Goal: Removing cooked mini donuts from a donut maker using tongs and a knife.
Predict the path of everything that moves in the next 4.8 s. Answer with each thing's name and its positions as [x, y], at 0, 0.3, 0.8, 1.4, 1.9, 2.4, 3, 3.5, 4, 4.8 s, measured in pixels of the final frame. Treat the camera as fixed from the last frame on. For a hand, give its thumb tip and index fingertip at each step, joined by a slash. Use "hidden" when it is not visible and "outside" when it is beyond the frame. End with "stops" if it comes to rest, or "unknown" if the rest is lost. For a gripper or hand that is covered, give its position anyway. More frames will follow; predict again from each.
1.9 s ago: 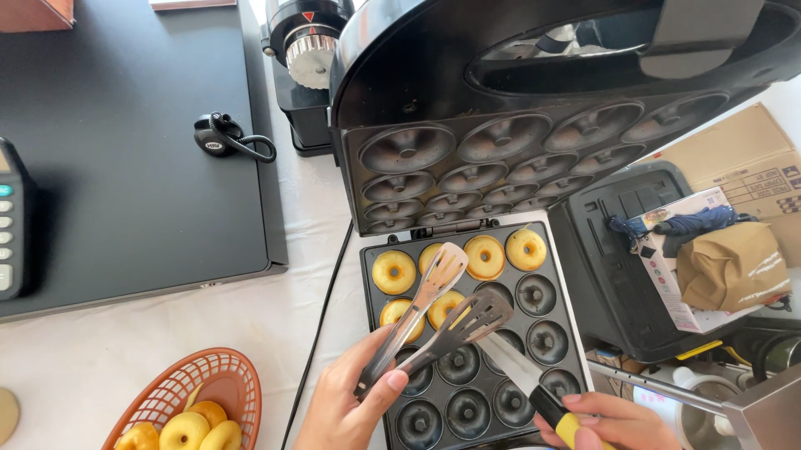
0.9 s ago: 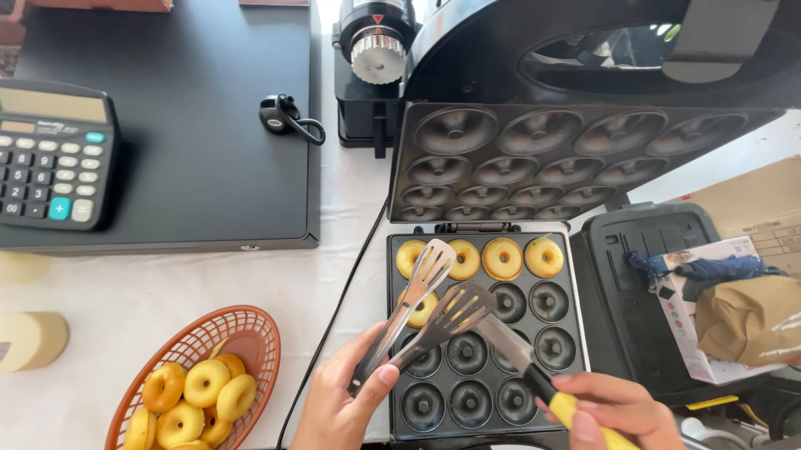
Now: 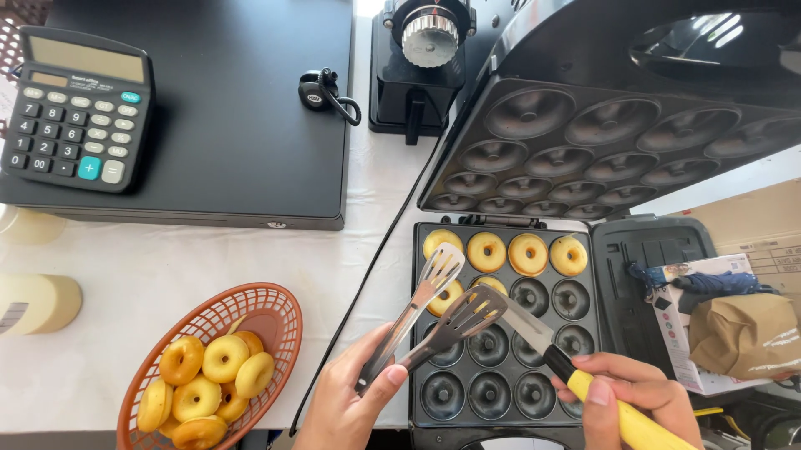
metal slotted tongs: [423, 320] [421, 320] [428, 319] [433, 318] [439, 317] [434, 319] [424, 319] [422, 321] [421, 322] [441, 338]
yellow-handled knife: [563, 366] [567, 366] [558, 372] [548, 377] [552, 378] [541, 378] [539, 374] [540, 375] [548, 379] [560, 388]
left hand: [402, 368]/[390, 327] [400, 366]/[390, 327] [406, 364]/[399, 323] [414, 364]/[400, 324] [421, 364]/[407, 322] [416, 366]/[404, 323] [406, 367]/[395, 325] [403, 367]/[390, 327] [404, 368]/[391, 329] [424, 389]/[406, 342]
right hand: [598, 382]/[611, 385] [605, 384]/[621, 383] [596, 391]/[616, 387] [585, 402]/[589, 408] [587, 399]/[597, 397] [567, 391]/[587, 397] [562, 389]/[583, 393] [565, 390]/[584, 392] [566, 396]/[585, 397] [575, 397]/[587, 400]

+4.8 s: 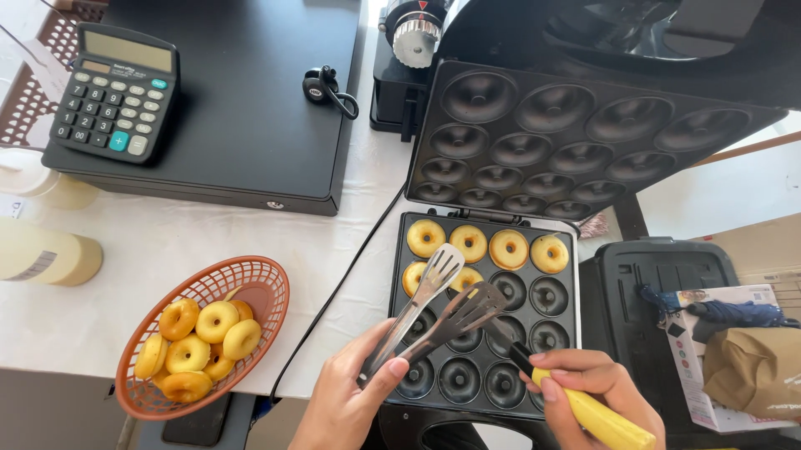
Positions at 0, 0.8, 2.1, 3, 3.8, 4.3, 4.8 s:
metal slotted tongs: [423, 318] [421, 331] [430, 345] [418, 335] [412, 334] stops
yellow-handled knife: [532, 368] [575, 342] [578, 334] [576, 338] [570, 360] [556, 358] [551, 359]
left hand: [402, 359]/[392, 322] [404, 380]/[386, 340] [421, 398]/[396, 356] [407, 389]/[383, 349] [396, 381]/[375, 343] [387, 382]/[369, 342] [386, 382]/[372, 344]
right hand: [546, 377]/[557, 379] [600, 358]/[600, 350] [602, 342]/[602, 334] [600, 350]/[603, 342] [588, 379]/[590, 371] [574, 390]/[576, 379] [571, 386]/[574, 380]

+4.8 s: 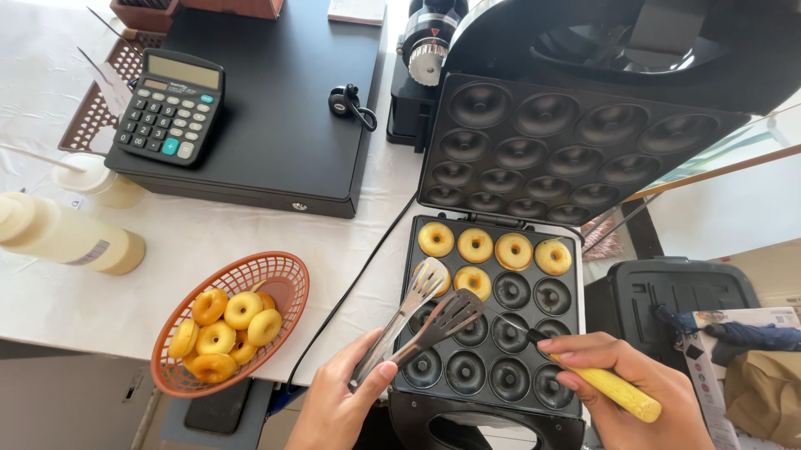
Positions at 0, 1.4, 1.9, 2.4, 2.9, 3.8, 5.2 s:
yellow-handled knife: [547, 346] [607, 303] [597, 288] [590, 277] [583, 270] [578, 274] [569, 276]
left hand: [391, 362]/[381, 332] [383, 370]/[374, 338] [385, 371]/[374, 341] [396, 374]/[382, 342] [403, 367]/[387, 337] [398, 354]/[383, 327] [405, 353]/[388, 326]
right hand: [566, 373]/[568, 366] [633, 328]/[633, 310] [640, 276]/[634, 264] [629, 263]/[625, 254] [621, 252]/[617, 245] [611, 260]/[612, 252] [593, 269]/[597, 257]

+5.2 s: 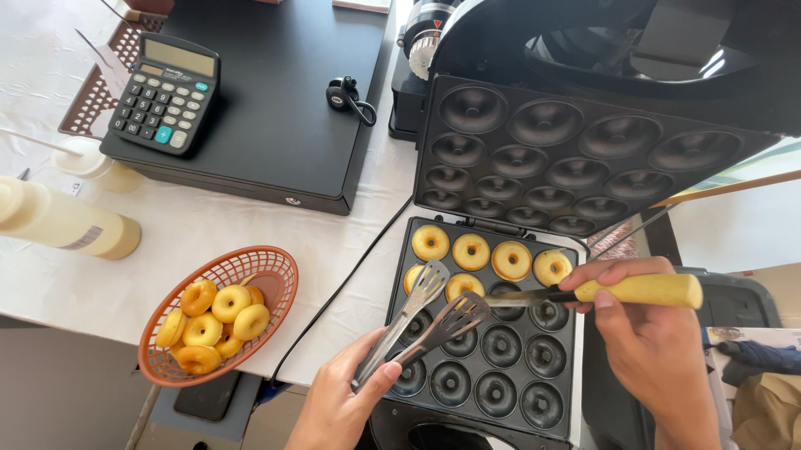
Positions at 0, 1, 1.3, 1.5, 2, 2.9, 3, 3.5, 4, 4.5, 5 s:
metal slotted tongs: [414, 326] [408, 329] [411, 332] [412, 332] [409, 332] [407, 333] [408, 334] [407, 334] [408, 331] [408, 328] [397, 331]
yellow-handled knife: [573, 295] [572, 353] [553, 370] [556, 374] [557, 373] [554, 376] [555, 372] [548, 365] [525, 370] [541, 365] [558, 358]
left hand: [396, 363]/[383, 331] [388, 369]/[380, 334] [389, 372]/[382, 334] [389, 370]/[382, 334] [385, 370]/[380, 334] [381, 368]/[376, 332] [382, 370]/[377, 333] [380, 371]/[375, 334] [382, 366]/[379, 331] [383, 364]/[379, 331] [372, 368]/[364, 335]
right hand: [601, 289]/[606, 277] [605, 359]/[622, 358] [583, 384]/[599, 382] [583, 390]/[599, 390] [585, 382]/[605, 388] [567, 381]/[599, 397] [569, 377]/[598, 392] [560, 369]/[585, 381] [530, 380]/[552, 395] [551, 374]/[575, 382] [567, 363]/[590, 370]

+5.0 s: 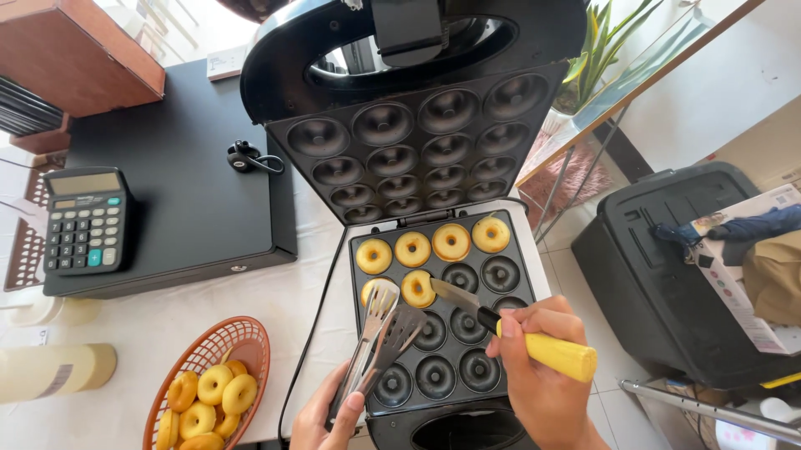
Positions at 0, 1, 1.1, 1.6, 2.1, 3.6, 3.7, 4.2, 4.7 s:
metal slotted tongs: [374, 349] [386, 350] [381, 351] [385, 352] [374, 362] [354, 360] stops
yellow-handled knife: [494, 323] [511, 315] [509, 314] [519, 321] [549, 298] [528, 307] stops
left hand: [357, 393]/[346, 364] [375, 401]/[361, 368] [372, 398]/[358, 366] [377, 398]/[370, 372] [366, 410]/[366, 379] [346, 405]/[335, 379] stops
right hand: [504, 324]/[523, 323] [526, 312]/[543, 308] [527, 311]/[543, 308] [541, 313]/[557, 310] [582, 298]/[587, 285] [555, 287]/[544, 290] stops

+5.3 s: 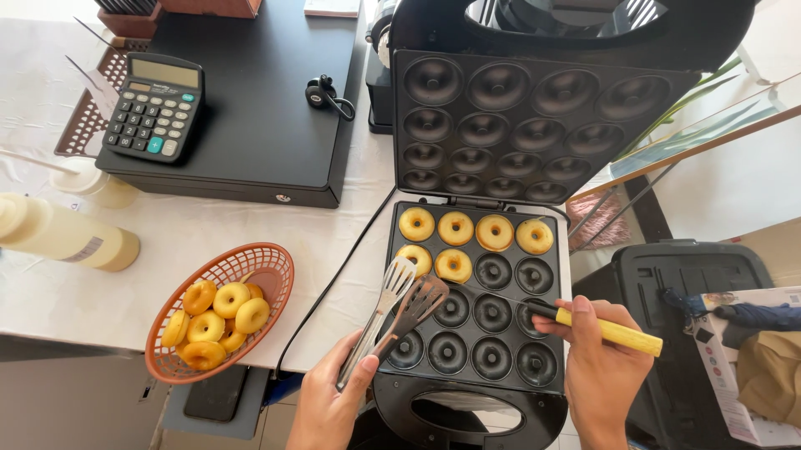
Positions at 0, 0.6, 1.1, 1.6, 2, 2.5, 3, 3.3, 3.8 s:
metal slotted tongs: [388, 320] [390, 318] [388, 319] [385, 324] [388, 327] [387, 331] [422, 327] [423, 325] [430, 304]
yellow-handled knife: [551, 314] [546, 314] [546, 320] [552, 328] [543, 327] [556, 324] [576, 329] [574, 313] [569, 306]
left hand: [372, 358]/[359, 334] [372, 354]/[361, 330] [370, 357]/[360, 331] [367, 362]/[359, 335] [368, 366]/[358, 339] [369, 371]/[364, 344] [404, 358]/[404, 347] [403, 354]/[407, 345] [411, 333]/[410, 317]
right hand: [585, 302]/[571, 307] [579, 301]/[566, 307] [577, 310]/[563, 315] [589, 322]/[578, 326] [574, 319]/[560, 324] [594, 319]/[577, 320] [616, 326]/[602, 326] [614, 314]/[597, 311] [587, 319]/[584, 300]

